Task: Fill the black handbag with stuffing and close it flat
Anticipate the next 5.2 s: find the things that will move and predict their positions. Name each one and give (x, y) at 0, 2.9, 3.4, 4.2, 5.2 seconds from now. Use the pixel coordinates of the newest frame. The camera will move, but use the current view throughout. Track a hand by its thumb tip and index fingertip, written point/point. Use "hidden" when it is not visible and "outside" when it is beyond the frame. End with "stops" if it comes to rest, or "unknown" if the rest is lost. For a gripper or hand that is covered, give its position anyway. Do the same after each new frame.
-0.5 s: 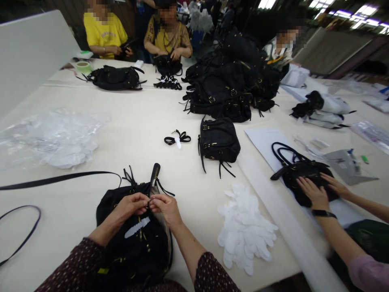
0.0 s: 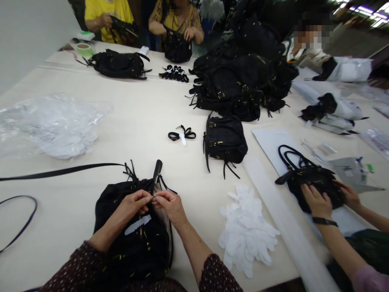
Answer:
black handbag with gold buckles: (132, 232) (134, 201) (134, 230) (132, 233) (132, 234)
left hand: (153, 196)/(151, 199) (163, 198)/(157, 203) (157, 199)/(155, 201) stops

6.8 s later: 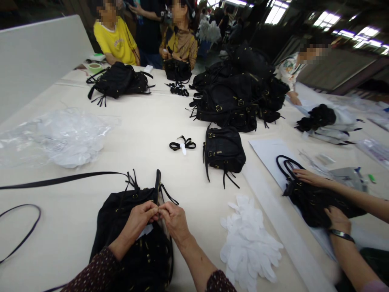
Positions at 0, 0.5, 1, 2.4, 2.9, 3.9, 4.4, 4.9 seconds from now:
black handbag with gold buckles: (134, 242) (133, 247) (133, 247) hidden (136, 260) (131, 263) (139, 239) (144, 234)
coiled black strap with white wrap: (145, 231) (145, 231) (152, 238) (190, 232) (157, 248) (156, 247) hidden hidden
left hand: (158, 208)/(158, 212) (137, 207)/(138, 208) (154, 232)/(151, 235) unknown
right hand: (161, 209)/(157, 212) (177, 213)/(173, 212) (152, 245)/(157, 227) (188, 230)/(184, 222) (154, 259)/(151, 245) (168, 232)/(165, 233) (167, 196)/(166, 185) (164, 193)/(162, 188)

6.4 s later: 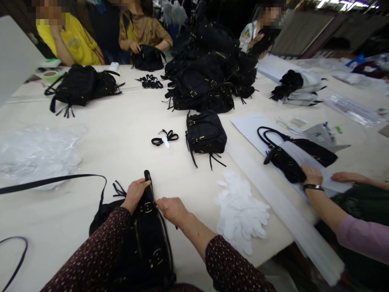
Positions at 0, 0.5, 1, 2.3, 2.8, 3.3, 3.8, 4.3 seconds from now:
black handbag with gold buckles: (137, 247) (137, 243) (139, 239) (120, 246) (117, 260) (117, 256) (114, 263) (114, 259)
left hand: (151, 181)/(147, 188) (157, 190)/(152, 196) (151, 183)/(149, 187) (129, 278)/(143, 269) outside/(145, 278) outside outside outside
right hand: (158, 206)/(159, 207) (159, 196)/(160, 195) (155, 193)/(158, 194) outside/(162, 268) outside/(151, 285) outside/(159, 287) outside/(158, 288) outside

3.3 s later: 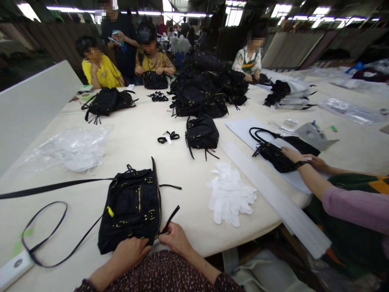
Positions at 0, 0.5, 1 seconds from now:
right hand: (161, 238)/(160, 233) (164, 242)/(159, 229) (160, 241)/(156, 240)

